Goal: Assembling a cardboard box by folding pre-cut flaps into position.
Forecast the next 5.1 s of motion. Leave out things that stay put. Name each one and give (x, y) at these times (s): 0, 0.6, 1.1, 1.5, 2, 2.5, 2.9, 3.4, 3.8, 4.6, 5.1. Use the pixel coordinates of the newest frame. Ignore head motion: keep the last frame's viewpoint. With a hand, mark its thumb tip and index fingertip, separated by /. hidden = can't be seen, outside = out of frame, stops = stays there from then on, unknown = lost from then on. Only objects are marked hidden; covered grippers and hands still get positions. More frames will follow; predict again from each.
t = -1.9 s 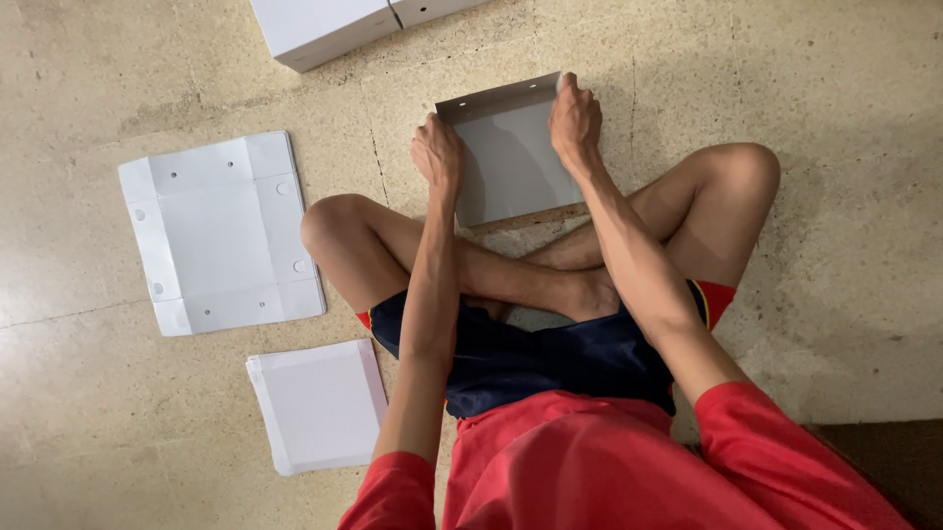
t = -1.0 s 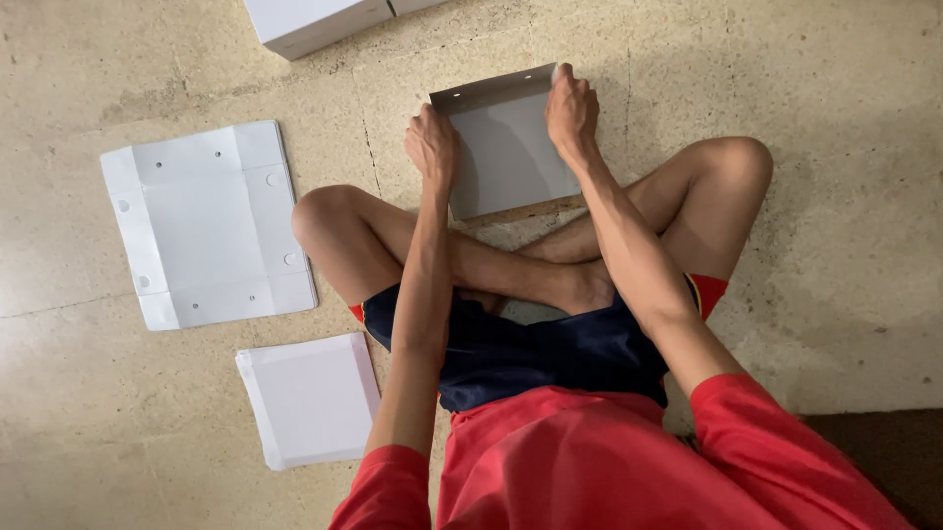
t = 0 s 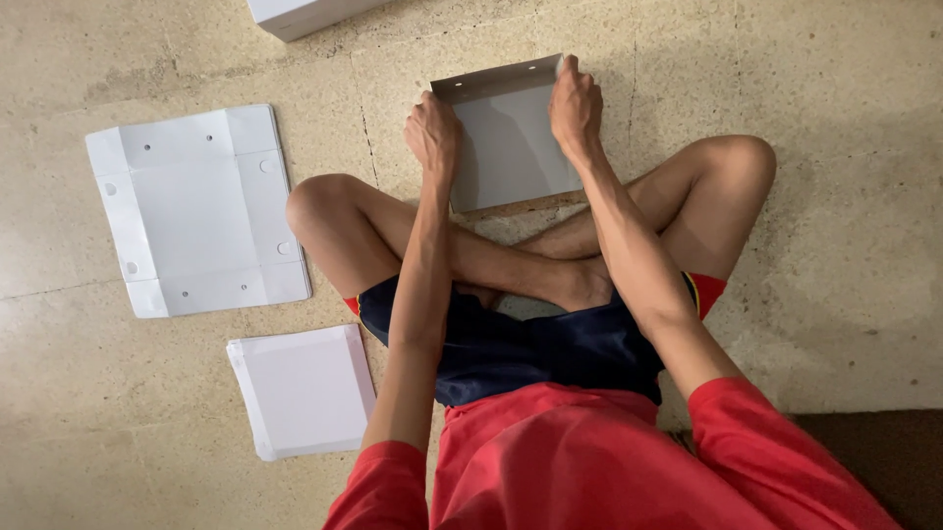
left hand: (431, 106)/(436, 113) (428, 104)/(433, 111) (431, 102)/(434, 111) (433, 93)/(442, 118) (453, 173)/(433, 170) (446, 207)/(444, 215) (445, 205)/(443, 213) (443, 203)/(443, 210) (442, 200)/(443, 209) (451, 205)/(443, 215) (442, 201)/(441, 211)
right hand: (564, 68)/(562, 74) (562, 66)/(560, 75) (562, 69)/(558, 73) (555, 68)/(560, 76) (556, 145)/(578, 140) (570, 178)/(582, 184) (570, 176)/(582, 182) (570, 176)/(580, 182) (570, 166)/(582, 174) (572, 184)/(586, 189) (571, 181)/(587, 186)

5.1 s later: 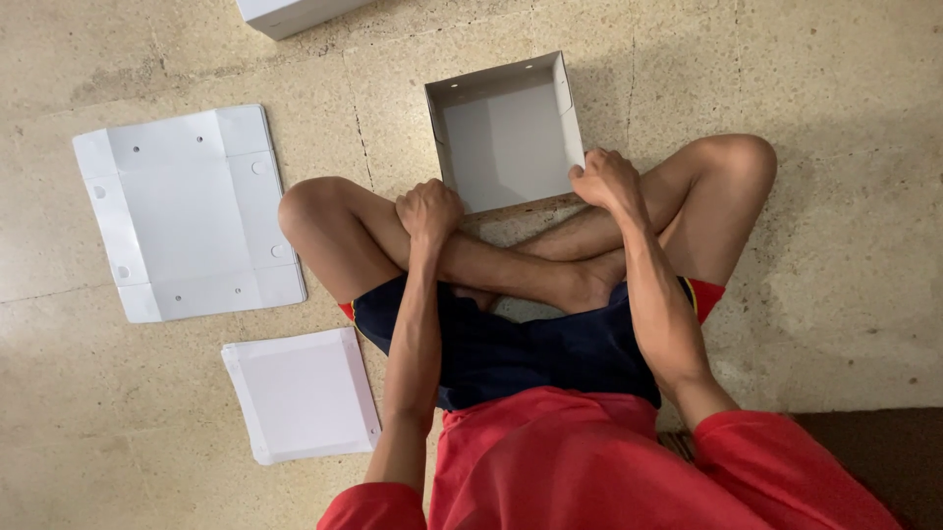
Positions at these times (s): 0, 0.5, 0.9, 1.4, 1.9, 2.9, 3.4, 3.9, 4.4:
left hand: (442, 194)/(440, 204) (446, 172)/(443, 188) (445, 165)/(444, 179) (445, 164)/(448, 184) (446, 172)/(446, 185) (429, 107)/(432, 107) (428, 110)/(432, 104) (427, 103)/(431, 107) (425, 108)/(433, 112)
right hand: (572, 172)/(588, 178) (569, 167)/(585, 172) (571, 133)/(573, 155) (569, 130)/(573, 154) (571, 135)/(573, 153) (562, 64)/(563, 69) (567, 79)/(567, 64) stops

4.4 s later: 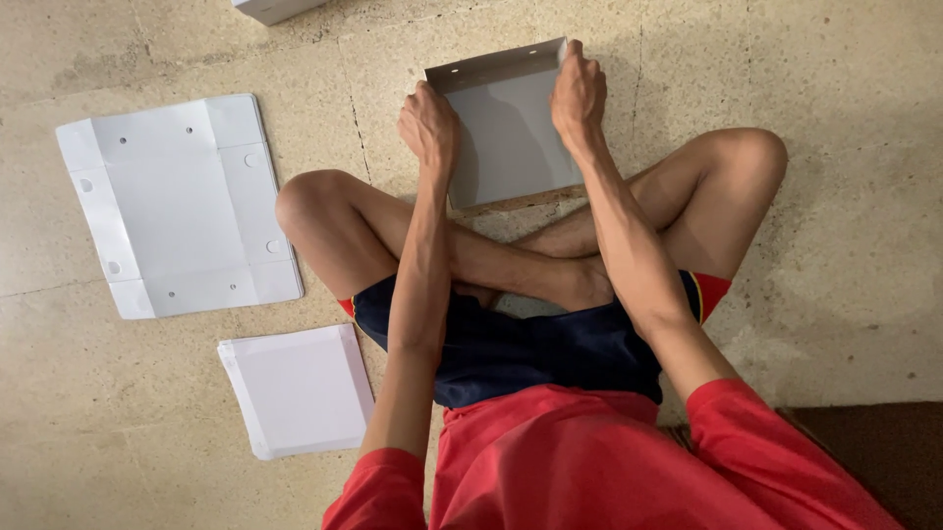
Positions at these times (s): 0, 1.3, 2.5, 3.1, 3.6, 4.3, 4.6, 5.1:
open white cardboard box with grey interior: (505, 127) (506, 126) (502, 121) (507, 127) (505, 135) (510, 161) (510, 155) (520, 147)
left hand: (422, 99)/(431, 102) (423, 96)/(435, 108) (458, 161)/(443, 167) (450, 199)/(445, 211) (447, 195)/(445, 206) (488, 198)/(444, 156) (503, 205)/(460, 158) (506, 194)/(469, 148)
right hand: (566, 63)/(569, 53) (565, 50)/(563, 59) (562, 127)/(584, 129) (574, 171)/(595, 180) (569, 166)/(589, 175) (545, 190)/(594, 141) (534, 195)/(574, 143) (537, 189)/(569, 142)

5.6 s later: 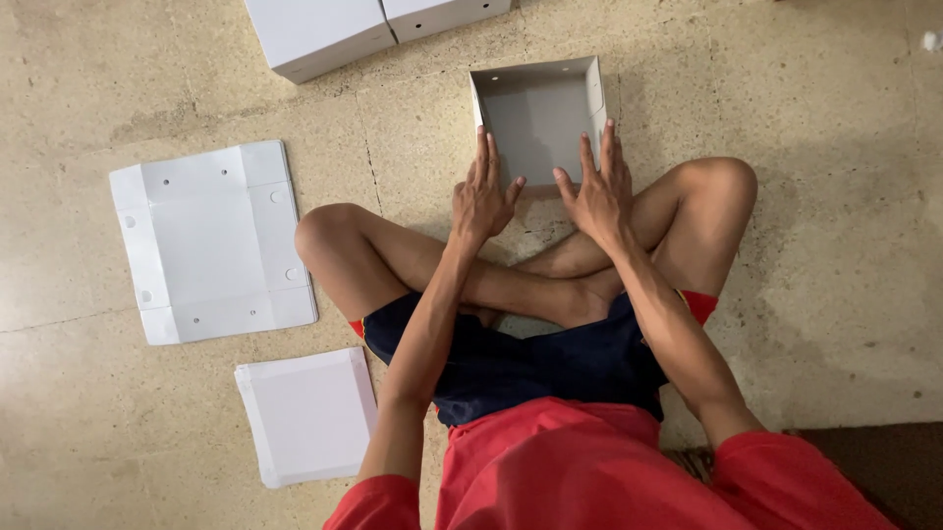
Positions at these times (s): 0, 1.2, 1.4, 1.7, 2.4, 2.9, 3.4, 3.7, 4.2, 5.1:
open white cardboard box with grey interior: (541, 127) (590, 40) (592, 33) (587, 33) (561, 1) stops
left hand: (525, 178)/(493, 137) (586, 44)/(548, 3) (583, 15)/outside (576, 7)/outside (490, 99)/(457, 73) (510, 157)/(483, 125) (530, 195)/(500, 165) (518, 233)/(505, 216) (326, 414)/(309, 402) (323, 448)/(289, 455)
right hand: (555, 172)/(583, 137) (616, 28)/outside outside unknown

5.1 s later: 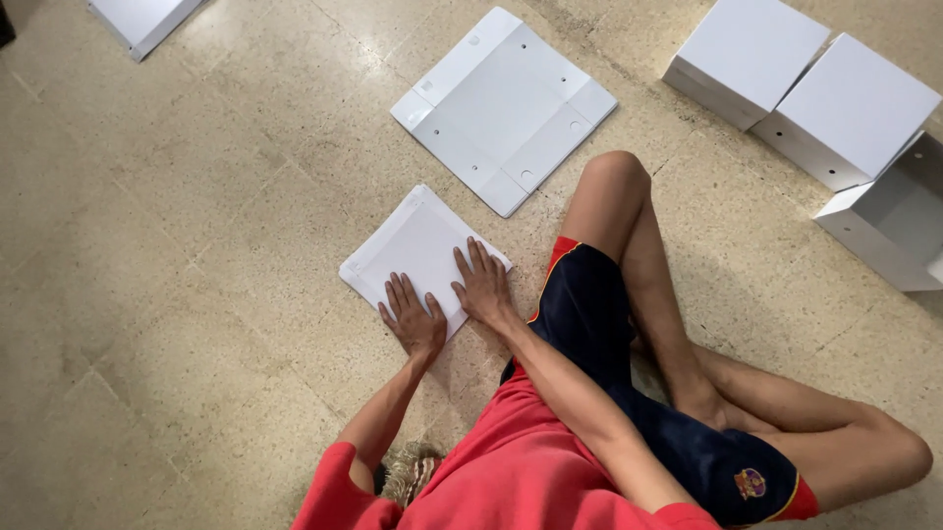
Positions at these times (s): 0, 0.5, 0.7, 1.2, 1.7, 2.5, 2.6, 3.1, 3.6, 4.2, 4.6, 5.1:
small flat white cardboard lid blank: (423, 265) (423, 265) (423, 265) (423, 265) (423, 265) (423, 265) (423, 265) (423, 265) (427, 265) (433, 265) (469, 273) (792, 256)
left hand: (430, 296)/(404, 275) (429, 295)/(402, 274) (429, 296)/(403, 274) (429, 293)/(402, 272) (428, 294)/(403, 272) (430, 295)/(404, 272) (430, 296)/(404, 273) (422, 249)/(395, 231) (421, 229)/(395, 216) (391, 210)/(398, 219) (442, 195)/(454, 209) (744, 185)/(732, 134)
right hand: (452, 283)/(456, 250) (473, 264)/(491, 241) (474, 263)/(488, 244) (475, 261)/(491, 247) (472, 262)/(491, 249) (484, 260)/(494, 250) (484, 260)/(495, 250) (477, 273)/(494, 248) (479, 272)/(496, 248) (479, 268)/(502, 239) (527, 284)/(524, 264) (861, 342)/(837, 301)

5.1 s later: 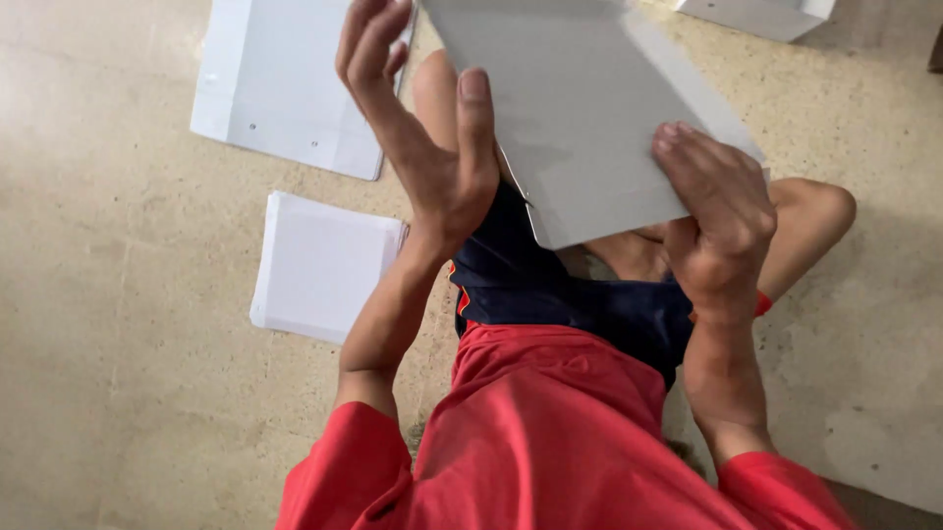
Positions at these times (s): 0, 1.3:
small flat white cardboard lid blank: (589, 118) (623, 101)
left hand: (468, 80)/(412, 26) (603, 172)/(609, 75)
right hand: (692, 182)/(653, 147) (680, 97)/(713, 64)

